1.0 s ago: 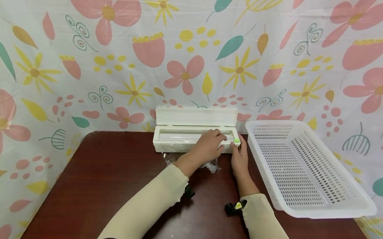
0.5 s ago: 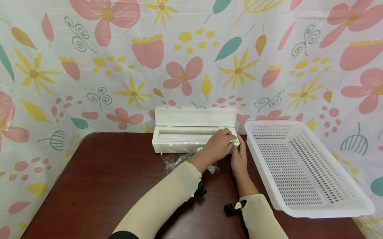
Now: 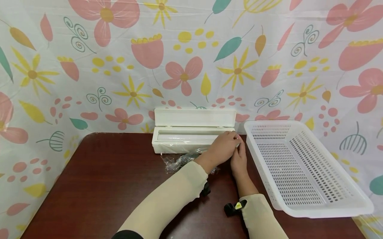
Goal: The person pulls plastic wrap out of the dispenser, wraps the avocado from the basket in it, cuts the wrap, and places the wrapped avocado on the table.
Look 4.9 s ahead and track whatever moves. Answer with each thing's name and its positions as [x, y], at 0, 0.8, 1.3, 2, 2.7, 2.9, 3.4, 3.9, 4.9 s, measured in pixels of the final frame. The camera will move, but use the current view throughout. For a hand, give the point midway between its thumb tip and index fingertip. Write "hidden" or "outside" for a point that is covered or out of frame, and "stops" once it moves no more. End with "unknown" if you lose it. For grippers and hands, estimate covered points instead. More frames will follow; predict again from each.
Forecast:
left hand: [246, 142] [242, 143] [242, 144] [241, 145] [240, 144] [240, 144] [238, 143] [238, 143] [235, 143]

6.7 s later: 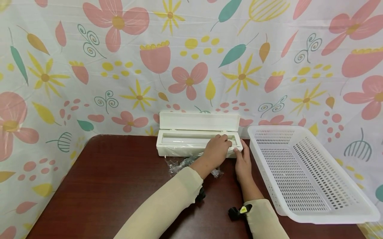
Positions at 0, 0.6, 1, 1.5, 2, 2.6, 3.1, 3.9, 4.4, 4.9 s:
left hand: [235, 147] [234, 147] [233, 147] [232, 147] [232, 147] [230, 148] [228, 148] [227, 147] [225, 147] [223, 147]

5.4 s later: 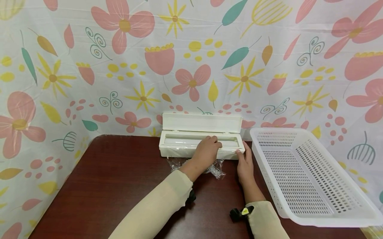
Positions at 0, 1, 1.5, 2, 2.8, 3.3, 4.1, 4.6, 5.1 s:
left hand: [225, 148] [223, 147] [221, 147] [220, 147] [220, 146] [220, 146] [218, 146] stops

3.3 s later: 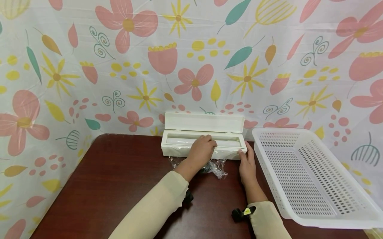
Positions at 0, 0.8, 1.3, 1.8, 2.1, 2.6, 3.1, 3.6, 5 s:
left hand: [222, 146] [221, 146] [220, 146] [218, 145] [217, 145] [216, 146] [215, 146] [214, 146] [212, 145]

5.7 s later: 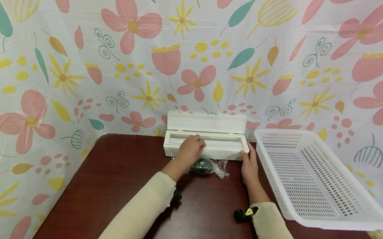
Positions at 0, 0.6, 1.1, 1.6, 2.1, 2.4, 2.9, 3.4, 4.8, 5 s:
left hand: [211, 146] [209, 146] [208, 146] [207, 146] [205, 146] [204, 146] [202, 146] [200, 146] [195, 145] [195, 145]

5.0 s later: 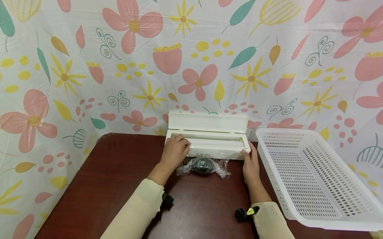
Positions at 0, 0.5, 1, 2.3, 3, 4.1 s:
left hand: [196, 145] [196, 145] [194, 145] [189, 145] [186, 144] [183, 144]

